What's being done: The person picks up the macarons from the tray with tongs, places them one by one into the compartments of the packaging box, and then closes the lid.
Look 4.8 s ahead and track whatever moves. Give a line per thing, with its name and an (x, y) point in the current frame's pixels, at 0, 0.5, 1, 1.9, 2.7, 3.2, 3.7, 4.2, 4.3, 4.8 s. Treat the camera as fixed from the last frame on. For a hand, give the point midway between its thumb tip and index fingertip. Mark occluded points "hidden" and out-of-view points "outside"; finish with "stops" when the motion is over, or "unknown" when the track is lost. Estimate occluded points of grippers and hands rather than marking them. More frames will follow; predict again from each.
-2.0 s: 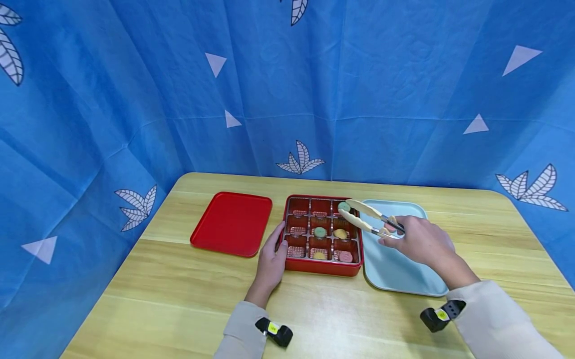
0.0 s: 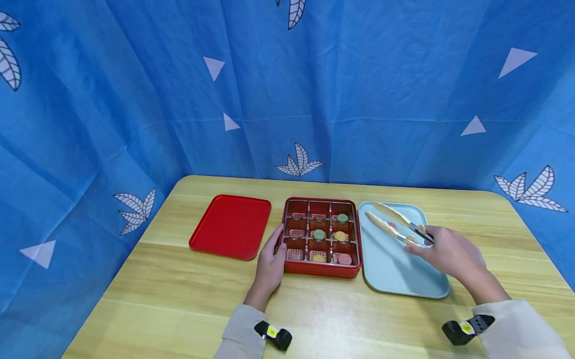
cream kitchen tongs: (406, 229) (420, 240) (423, 244) (424, 247) (418, 241) (415, 238) (411, 235) (404, 232) (402, 231) (389, 228)
pink macaron: (392, 225) (392, 225) (392, 225) (391, 227) (385, 222) (381, 217) (376, 213) (368, 210) (366, 211) (354, 209)
right hand: (412, 244) (425, 253) (429, 256) (431, 254) (425, 257) (422, 255) (417, 251) (407, 245) (405, 244) (393, 239)

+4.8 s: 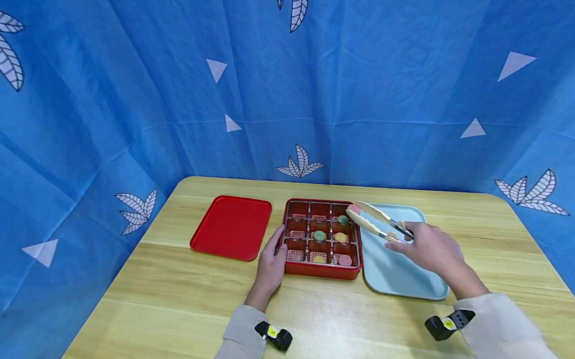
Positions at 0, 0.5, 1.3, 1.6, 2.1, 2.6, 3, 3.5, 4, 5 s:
cream kitchen tongs: (390, 229) (372, 226) (359, 225) (354, 225) (352, 227) (352, 227) (353, 227) (378, 225) (406, 227) (489, 253)
pink macaron: (354, 209) (337, 207) (326, 209) (323, 210) (321, 213) stops
right hand: (394, 241) (376, 238) (368, 239) (363, 239) (359, 240) (358, 239) (360, 240) (379, 232) (406, 229) (484, 258)

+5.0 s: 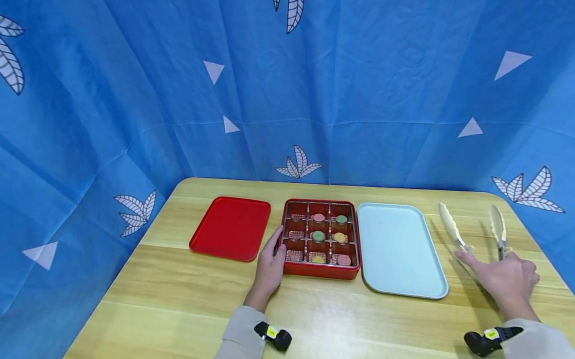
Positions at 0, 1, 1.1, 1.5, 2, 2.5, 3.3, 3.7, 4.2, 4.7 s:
cream kitchen tongs: (485, 251) (489, 259) (495, 264) stops
red square box lid: (230, 228) (230, 228) (230, 228) (230, 228) (230, 228) (230, 228) (232, 228) (232, 228) (230, 224) (233, 207)
right hand: (481, 256) (491, 262) (494, 255) (454, 214) (370, 203) (287, 212) (253, 224) (253, 225) (256, 219) (266, 202)

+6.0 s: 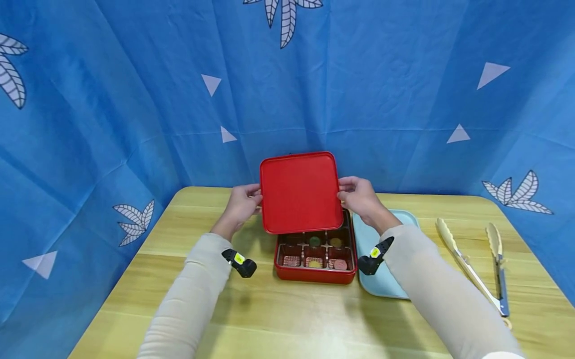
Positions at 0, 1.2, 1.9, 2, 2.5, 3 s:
red square box lid: (301, 192) (320, 214) (317, 232) (317, 233) (316, 235) hidden
left hand: (265, 191) (284, 218) (286, 229) (286, 230) (282, 235) unknown
right hand: (338, 188) (358, 218) (352, 234) (352, 235) (352, 240) unknown

